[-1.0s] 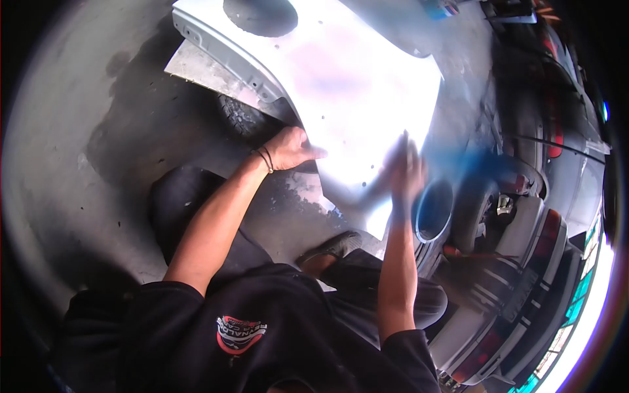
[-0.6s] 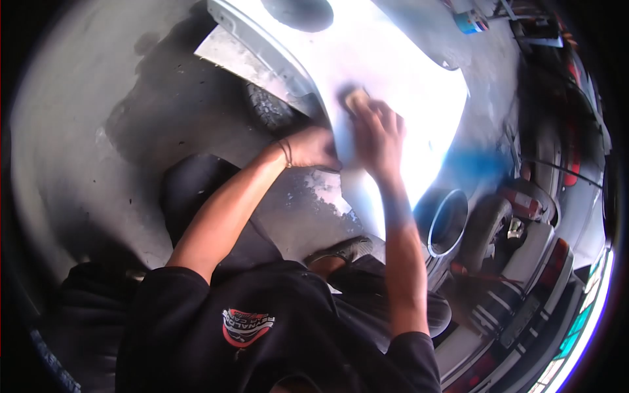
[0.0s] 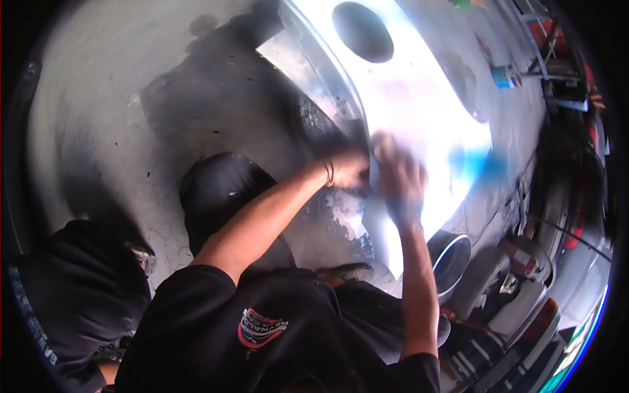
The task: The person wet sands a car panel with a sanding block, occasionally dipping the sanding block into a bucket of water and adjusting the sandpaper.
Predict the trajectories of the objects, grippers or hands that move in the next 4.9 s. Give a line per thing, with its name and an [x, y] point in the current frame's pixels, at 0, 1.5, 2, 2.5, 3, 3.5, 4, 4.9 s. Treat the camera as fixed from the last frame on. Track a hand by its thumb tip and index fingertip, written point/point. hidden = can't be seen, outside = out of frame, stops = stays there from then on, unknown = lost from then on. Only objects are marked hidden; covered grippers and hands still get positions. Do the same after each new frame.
sanding block with sandpaper: [384, 147] [403, 93] [412, 70] [464, 141] [472, 166] [465, 135] [451, 145] [443, 163]
left hand: [370, 186]/[372, 178] [371, 192]/[372, 181] [374, 192]/[377, 180] [376, 190]/[373, 176] [377, 188]/[370, 179] [376, 190]/[366, 181] [379, 191]/[375, 179] [383, 193]/[379, 182]
right hand: [388, 163]/[388, 145] [397, 102]/[406, 81] [414, 79]/[420, 70] [456, 131]/[461, 128] [471, 149]/[467, 146] [462, 126]/[462, 124] [456, 154]/[461, 149] [443, 172]/[454, 162]

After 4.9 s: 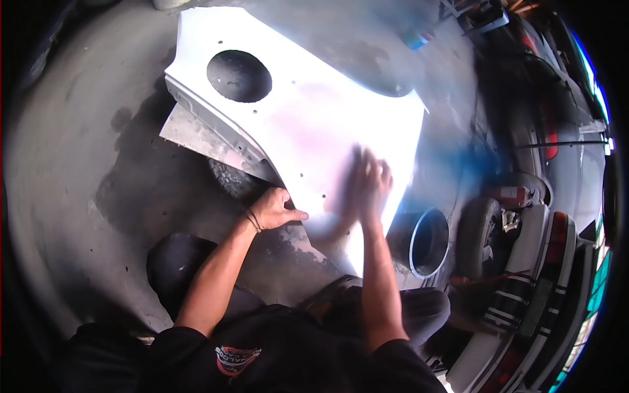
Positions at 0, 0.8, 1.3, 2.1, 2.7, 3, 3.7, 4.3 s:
sanding block with sandpaper: [364, 157] [354, 143] [323, 100] [339, 114] [361, 166] [370, 144] [404, 156] [362, 218]
white car fender panel: [310, 128] [307, 125] [309, 127] [303, 131] [298, 139] [306, 144] [312, 162] [348, 187]
left hand: [308, 216]/[305, 206] [306, 216]/[303, 205] [307, 216]/[299, 209] [306, 216]/[299, 207] [288, 222]/[283, 215] [290, 209]/[287, 209] [269, 190]/[267, 193] [348, 203]/[358, 192]
right hand: [368, 165]/[375, 151] [362, 150]/[365, 138] [328, 113]/[333, 97] [345, 126]/[349, 115] [366, 185]/[370, 167] [375, 163]/[375, 148] [405, 168]/[402, 152] [383, 212]/[385, 204]

